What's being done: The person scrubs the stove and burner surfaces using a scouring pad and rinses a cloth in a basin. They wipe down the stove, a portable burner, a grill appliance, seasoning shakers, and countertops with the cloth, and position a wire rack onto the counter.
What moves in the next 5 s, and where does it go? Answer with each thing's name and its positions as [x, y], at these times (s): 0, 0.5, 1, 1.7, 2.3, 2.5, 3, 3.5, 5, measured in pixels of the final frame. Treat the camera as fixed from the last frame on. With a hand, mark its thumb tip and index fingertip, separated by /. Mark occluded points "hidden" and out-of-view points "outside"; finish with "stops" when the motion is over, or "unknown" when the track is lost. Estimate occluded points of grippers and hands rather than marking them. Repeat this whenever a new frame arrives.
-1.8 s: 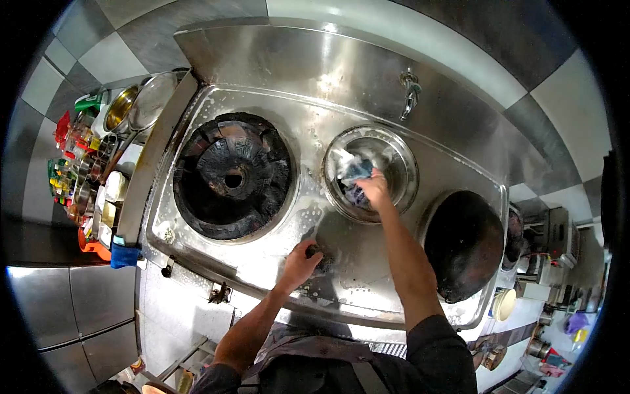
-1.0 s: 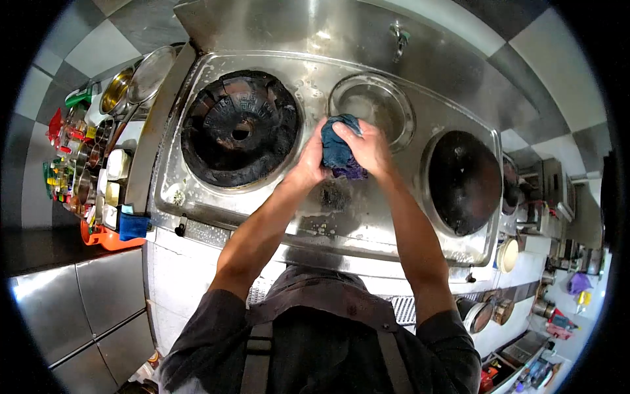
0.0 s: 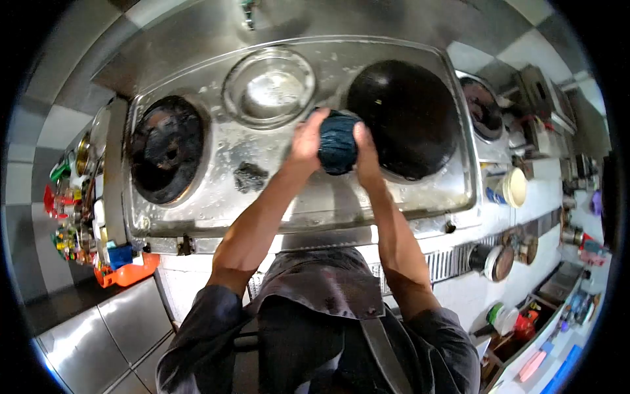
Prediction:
stainless steel basin: [269, 87] [269, 87] [269, 87] [269, 87] [267, 87] [259, 78] [239, 64] [261, 74] [328, 41]
dark teal cloth: [338, 143] [342, 156] [307, 177] [279, 174] [276, 181] stops
green scouring pad: hidden hidden [302, 147] [284, 150] [271, 152] stops
left hand: [322, 108]/[331, 115] [328, 129]/[334, 132] [284, 149]/[303, 146] [264, 156]/[265, 159] [237, 143]/[233, 141] [231, 122]/[235, 125] [227, 133]/[230, 134] [236, 139]/[238, 138] [361, 52]/[356, 51]
right hand: [362, 126]/[347, 120] [358, 142]/[358, 127] [296, 174]/[298, 158] [274, 144]/[271, 149] [293, 104]/[293, 112] [281, 84]/[285, 92] [237, 28]/[253, 35] [294, 75]/[295, 80] [351, 86]/[339, 83]

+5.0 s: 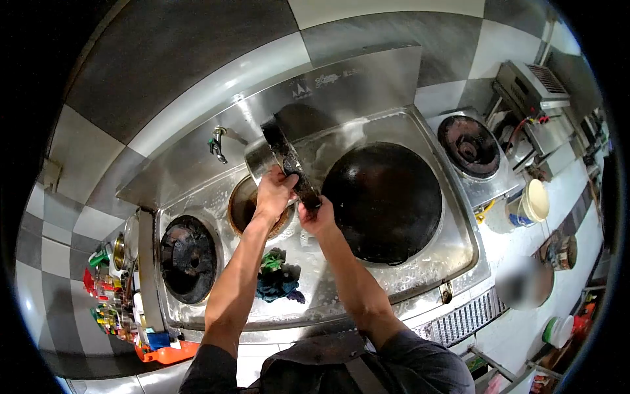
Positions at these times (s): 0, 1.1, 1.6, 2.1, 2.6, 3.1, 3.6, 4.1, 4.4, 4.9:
stainless steel basin: [281, 163] [271, 175] [262, 201] [257, 204] stops
dark teal cloth: [277, 285] [277, 285] [277, 285] [277, 285] [258, 289] [258, 285] stops
purple cloth: hidden hidden hidden hidden hidden hidden hidden hidden [227, 266] [222, 286]
steel wool scourer: [245, 288] [245, 288] [243, 286] [242, 285] [241, 270] [240, 268] [239, 270] [229, 268] [228, 266] [229, 279]
green scouring pad: [272, 261] [272, 261] [272, 261] [272, 261] [272, 261] [266, 263] [260, 265] [254, 267] [248, 279] [255, 296]
left hand: [298, 175]/[294, 176] [262, 245]/[258, 238] [238, 289]/[235, 284] [243, 298]/[239, 291] [230, 275]/[241, 270] [222, 278]/[245, 275] [233, 272]/[240, 268] [207, 273]/[220, 264] [206, 273]/[223, 266] [229, 284]/[234, 276]
right hand: [317, 194]/[304, 195] [311, 203]/[300, 212] [280, 208]/[284, 215] [279, 244]/[299, 231] [246, 278]/[244, 274] [239, 293]/[237, 280] [222, 276]/[232, 267] [236, 268]/[232, 274] [213, 285]/[215, 265] [216, 300]/[207, 282]

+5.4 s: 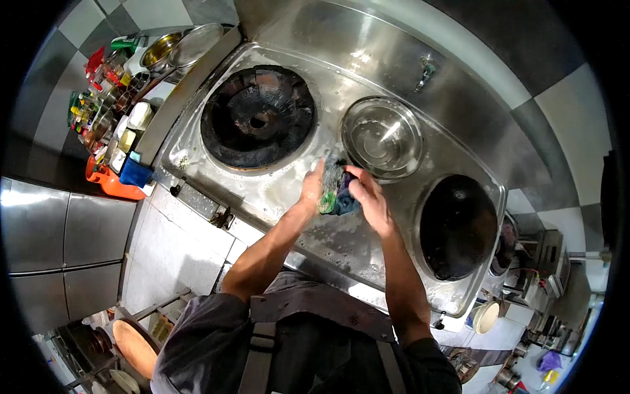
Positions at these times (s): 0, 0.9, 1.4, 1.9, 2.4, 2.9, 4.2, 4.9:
dark teal cloth: [345, 202] [391, 147] [391, 147] [391, 147] [391, 147] [391, 147] hidden hidden
purple cloth: [348, 181] [440, 118] [445, 226] [433, 305] [439, 368] [454, 388] [500, 286] [506, 265]
steel wool scourer: [332, 175] [376, 128] hidden hidden hidden hidden hidden hidden
green scouring pad: [328, 200] [380, 132] stops
left hand: [324, 159]/[336, 164] [363, 131]/[356, 137] [381, 178]/[389, 182] [458, 316]/[456, 308] [471, 347]/[466, 340] outside/[467, 389] [487, 298]/[486, 288] [480, 274]/[476, 264]
right hand: [346, 187]/[346, 168] [456, 95]/[451, 80] [399, 204]/[401, 188] [420, 299]/[422, 288] [449, 377]/[452, 372] [459, 379]/[461, 373] [493, 287]/[498, 282] [502, 274]/[506, 266]

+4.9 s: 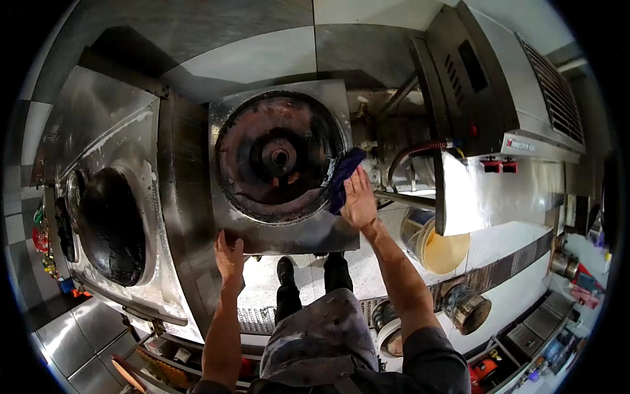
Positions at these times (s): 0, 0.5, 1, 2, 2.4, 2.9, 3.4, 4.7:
purple cloth: [345, 177] [342, 114] [307, 85] [213, 133] [220, 177] [203, 180] [219, 211] [346, 223]
left hand: [240, 241]/[221, 231] [246, 244]/[224, 230] [246, 246]/[223, 231] [239, 247]/[221, 230] [237, 249]/[221, 232] [226, 254]/[214, 242] [230, 265]/[220, 253] [292, 300]/[285, 289]
right hand: [344, 201]/[348, 177] [354, 127]/[340, 115] [309, 87]/[302, 80] [202, 168]/[204, 163] [220, 206]/[213, 203] [207, 197]/[201, 183] [231, 233]/[217, 216] [343, 225]/[342, 214]

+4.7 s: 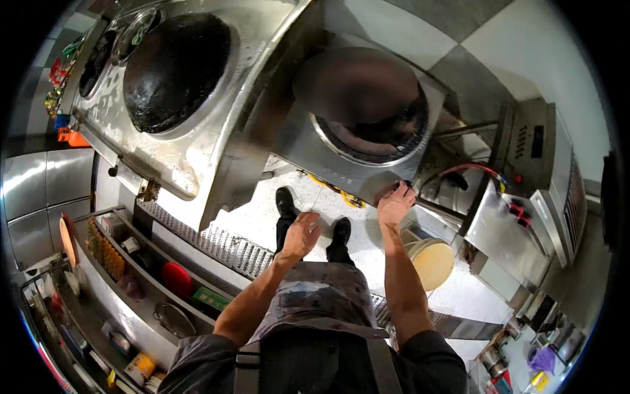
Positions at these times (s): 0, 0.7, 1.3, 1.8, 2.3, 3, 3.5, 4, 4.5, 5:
purple cloth: [399, 187] [261, 142] [356, 179] [431, 131] [439, 98] [329, 158] [428, 131] [360, 41] [184, 154] [148, 172]
left hand: [318, 228]/[316, 215] [271, 183]/[271, 173] [342, 197]/[342, 185] [341, 202]/[334, 196] [348, 209]/[344, 208] [298, 209]/[298, 206] [295, 207]/[297, 204] [310, 219]/[308, 217] [193, 161]/[185, 142] [160, 189]/[160, 178]
right hand: [395, 188]/[401, 178] [269, 134]/[266, 122] [357, 195]/[365, 179] [433, 141]/[434, 128] [434, 126]/[434, 109] [319, 172]/[322, 164] [430, 132]/[438, 124] [366, 44]/[362, 38] [181, 144]/[174, 135] [166, 170]/[127, 175]

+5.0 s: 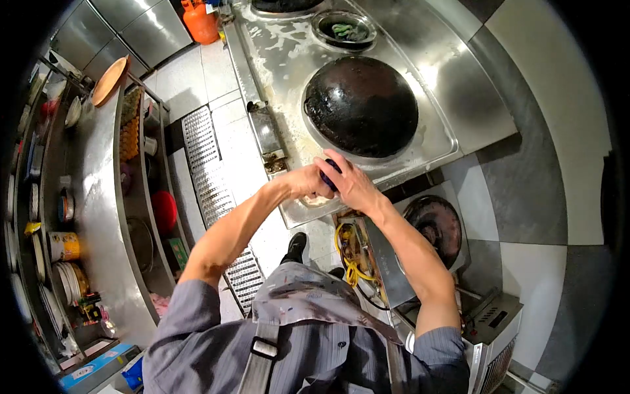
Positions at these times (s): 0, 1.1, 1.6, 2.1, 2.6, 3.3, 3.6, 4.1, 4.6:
purple cloth: [331, 174] hidden [333, 158] [358, 181] [366, 235] [398, 300] [399, 306] [403, 285] [396, 221]
left hand: [332, 197]/[335, 188] [320, 171]/[317, 168] [332, 174]/[331, 151] [350, 176]/[359, 171] [375, 229]/[377, 226] [409, 289]/[406, 288] [409, 301]/[407, 295] [347, 267]/[346, 259] [324, 254]/[320, 251]
right hand: [337, 184]/[319, 159] [329, 170]/[332, 167] [335, 163]/[337, 148] [377, 171]/[372, 169] [381, 259]/[379, 256] [411, 302]/[405, 299] [407, 309]/[408, 305] [392, 281]/[407, 284] [374, 215]/[390, 207]

